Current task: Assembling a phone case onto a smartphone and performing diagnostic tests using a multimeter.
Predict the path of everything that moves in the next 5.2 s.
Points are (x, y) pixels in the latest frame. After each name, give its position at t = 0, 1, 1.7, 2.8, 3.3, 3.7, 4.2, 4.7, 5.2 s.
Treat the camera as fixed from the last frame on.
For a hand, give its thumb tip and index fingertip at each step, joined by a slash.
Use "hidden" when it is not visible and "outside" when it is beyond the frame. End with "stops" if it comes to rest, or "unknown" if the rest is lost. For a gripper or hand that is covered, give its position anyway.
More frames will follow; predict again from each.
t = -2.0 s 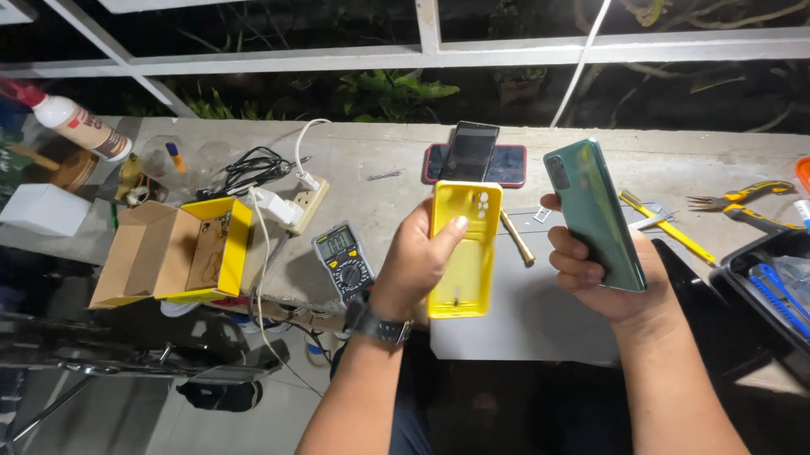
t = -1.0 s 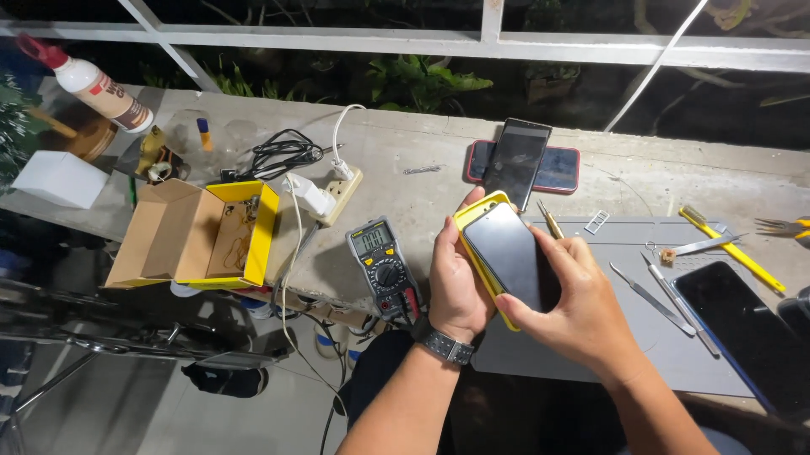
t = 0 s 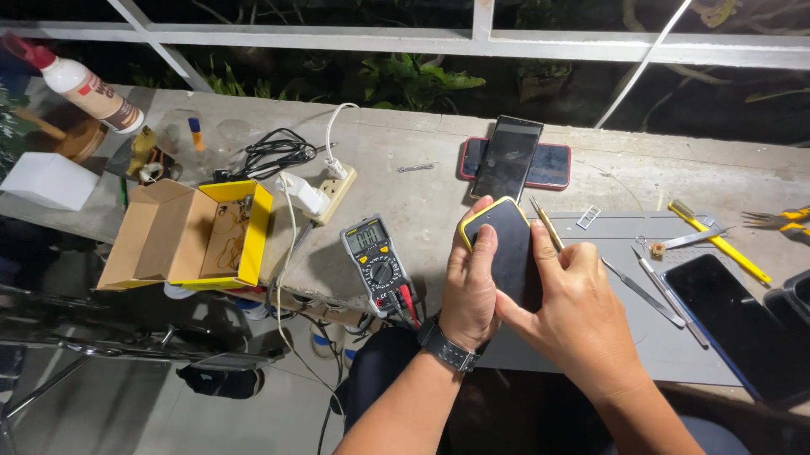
green smartphone: (506, 250) (475, 243) (463, 235) (472, 235) (488, 237) (471, 231) (452, 226) (435, 221) (416, 227)
yellow phone case: (501, 248) (474, 243) (461, 234) (476, 234) (487, 236) (512, 215) (507, 220) (425, 225) (406, 230)
left hand: (487, 228)/(490, 201) (431, 207)/(446, 192) (416, 205)/(430, 190) (487, 229)/(474, 198) (470, 221)/(491, 203) (519, 247)/(508, 194) (446, 227)/(452, 213) (368, 230)/(333, 212) (391, 241)/(348, 223)
right hand: (492, 303)/(538, 224) (526, 262)/(512, 246) (486, 283)/(495, 243) (517, 261)/(502, 262) (495, 283)/(519, 226) (533, 265)/(536, 226) (547, 246)/(512, 227) (441, 263)/(458, 217) (431, 270)/(437, 227)

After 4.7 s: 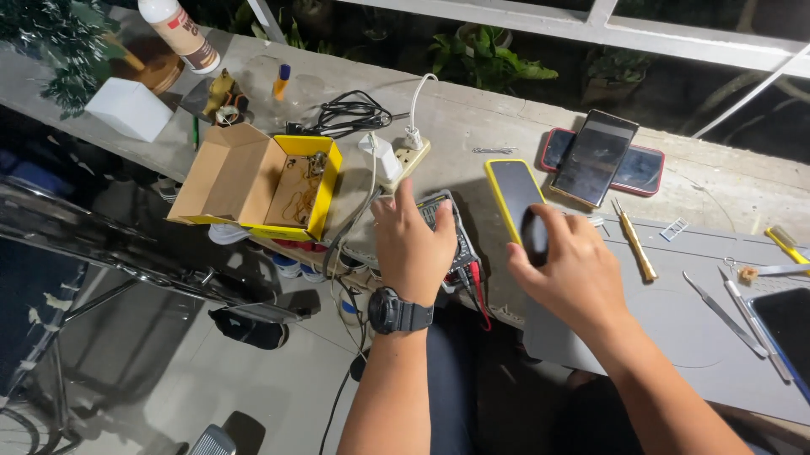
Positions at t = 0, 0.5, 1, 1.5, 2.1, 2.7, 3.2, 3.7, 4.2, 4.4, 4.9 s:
green smartphone: (520, 205) (492, 209) (539, 201) stops
yellow phone case: (516, 206) (491, 209) (534, 193) stops
grey digital multimeter: (449, 234) (447, 232) (562, 257) (579, 260) (590, 266) (559, 251) (545, 246) (561, 255) (520, 232) (528, 239) (548, 247)
red and black test leads: (478, 293) (478, 293) (478, 293) (478, 293) (478, 293) (478, 293) (555, 322) (552, 325) (599, 352) (560, 349) (547, 302)
left hand: (443, 204)/(408, 181) (463, 219)/(419, 194) (534, 213)/(518, 180) (523, 226)/(599, 243) (545, 235)/(610, 251) (510, 214)/(577, 218) (505, 211)/(557, 214) (527, 226)/(571, 231) (469, 198)/(545, 213) (481, 205)/(546, 211) (507, 209)/(563, 222)
right hand: (511, 249)/(535, 206) (495, 255)/(509, 213) (575, 295)/(583, 247) (590, 287)/(603, 286) (602, 292)/(610, 299) (623, 282)/(607, 278) (573, 294)/(567, 281) (574, 301)/(576, 302) (606, 310)/(597, 307) (569, 297)/(564, 296) (551, 303)/(559, 301)

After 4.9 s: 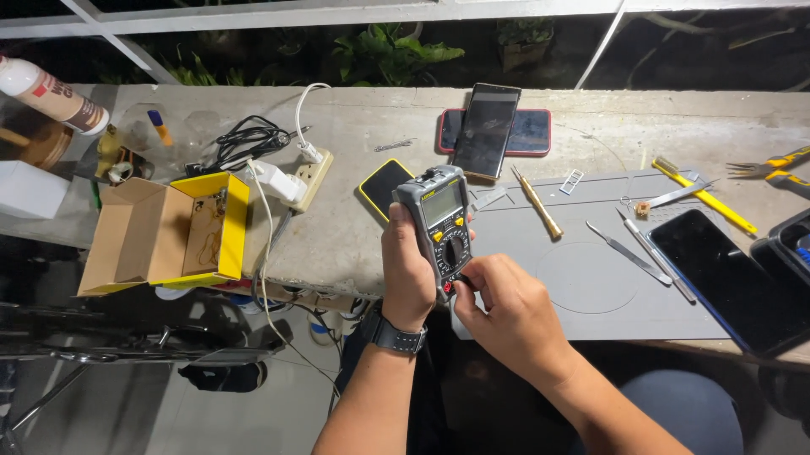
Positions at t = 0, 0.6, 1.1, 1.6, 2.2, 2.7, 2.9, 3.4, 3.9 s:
grey digital multimeter: (443, 231) (336, 225) (351, 237) (342, 242) stops
red and black test leads: (466, 283) (515, 290) (487, 301) (508, 303) (493, 310) (473, 322) (504, 348) (573, 415) (457, 355)
left hand: (391, 205)/(457, 203) (320, 194)/(335, 187) (341, 214)/(336, 235) (333, 219)/(305, 212) (514, 360)/(515, 311) (514, 343)/(520, 334) (523, 378)/(529, 414) outside (470, 361)/(480, 299)
right hand: (466, 283)/(470, 280) (504, 277)/(507, 285) (477, 276)/(475, 276) (498, 255)/(479, 261) (500, 275)/(476, 278) (522, 402)/(507, 340) (574, 397)/(562, 400) (583, 450)/(591, 416) outside/(490, 447)

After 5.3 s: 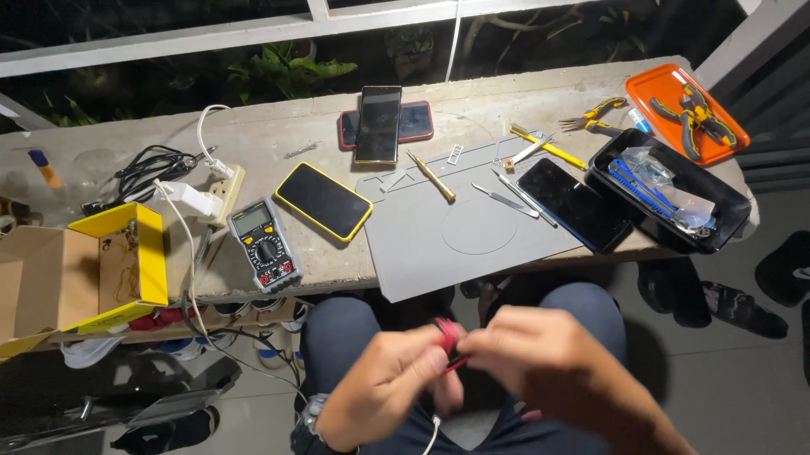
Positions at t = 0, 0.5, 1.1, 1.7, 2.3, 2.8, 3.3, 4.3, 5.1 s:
grey digital multimeter: (263, 244) (263, 244) (263, 244) (263, 244) (263, 244) (263, 244) (263, 244) (149, 253) outside
red and black test leads: (449, 346) (425, 328) (397, 321) (312, 340) (323, 312) (345, 302) (295, 318) (181, 303) (90, 350)
left hand: (447, 352)/(463, 373) (395, 322)/(425, 334) (368, 315)/(394, 296) (318, 311)/(352, 315) (345, 286)/(357, 280) (379, 287)/(377, 277) (314, 302)/(347, 319) (193, 302)/(174, 297) (114, 327)/(115, 340)
right hand: (472, 357)/(462, 352) (458, 310)/(433, 308) (420, 327)/(408, 317) (358, 371)/(343, 334) (385, 349)/(366, 334) (392, 342)/(384, 324) (357, 348)/(345, 323) (241, 276)/(231, 225) (104, 258)/(95, 213)

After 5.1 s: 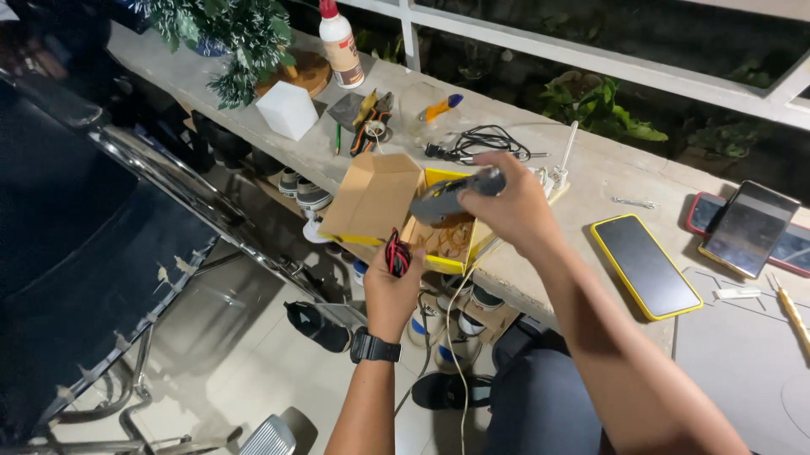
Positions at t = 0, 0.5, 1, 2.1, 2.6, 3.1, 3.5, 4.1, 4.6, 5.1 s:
grey digital multimeter: (458, 196) (443, 201) (434, 209) (467, 222) (467, 222) (467, 222) (467, 222) (467, 222) hidden hidden
red and black test leads: (397, 255) (396, 240) (398, 235) (492, 185) (500, 196) (477, 233) (473, 226) (449, 223) stops
yellow cardboard box: (408, 215) (408, 215) (408, 215) (408, 215) (408, 215) (408, 215) (408, 215) (412, 212) (450, 211) (434, 201)
left hand: (421, 250)/(415, 260) (418, 254)/(413, 252) (420, 250)/(413, 248) (481, 196)/(454, 174) (459, 209)/(452, 209) (456, 223)/(460, 208) (444, 241)/(447, 235) (381, 210)/(365, 224) (420, 248)/(412, 218) (379, 212)/(373, 197)
right hand: (461, 200)/(471, 163) (461, 195)/(467, 157) (444, 202)/(444, 198) (493, 233)/(489, 194) (489, 236)/(482, 199) (490, 239)/(466, 207) (482, 233)/(465, 213) (482, 240)/(470, 211) (494, 218)/(495, 183) (477, 190)/(478, 172)

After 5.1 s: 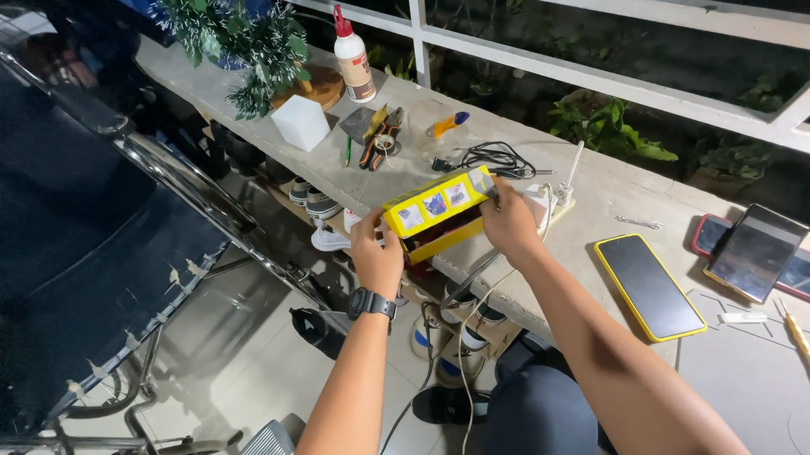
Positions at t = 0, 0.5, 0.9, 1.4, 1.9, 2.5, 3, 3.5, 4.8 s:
yellow cardboard box: (439, 215) (443, 210) (437, 215) (439, 215) (443, 221) (441, 222) (440, 231) stops
left hand: (385, 224)/(380, 209) (411, 230)/(382, 202) (415, 244)/(394, 203) (428, 263)/(396, 240) (434, 269)/(401, 237) (422, 259)/(395, 240) (428, 264)/(412, 262) (438, 269)/(413, 265) (434, 280)/(410, 271)
right hand: (481, 206)/(482, 188) (488, 208)/(493, 175) (487, 228)/(473, 183) (485, 238)/(487, 198) (488, 252)/(489, 210) (490, 244)/(494, 208) (494, 241)/(492, 209) (495, 235)/(494, 212) (496, 247)/(493, 209)

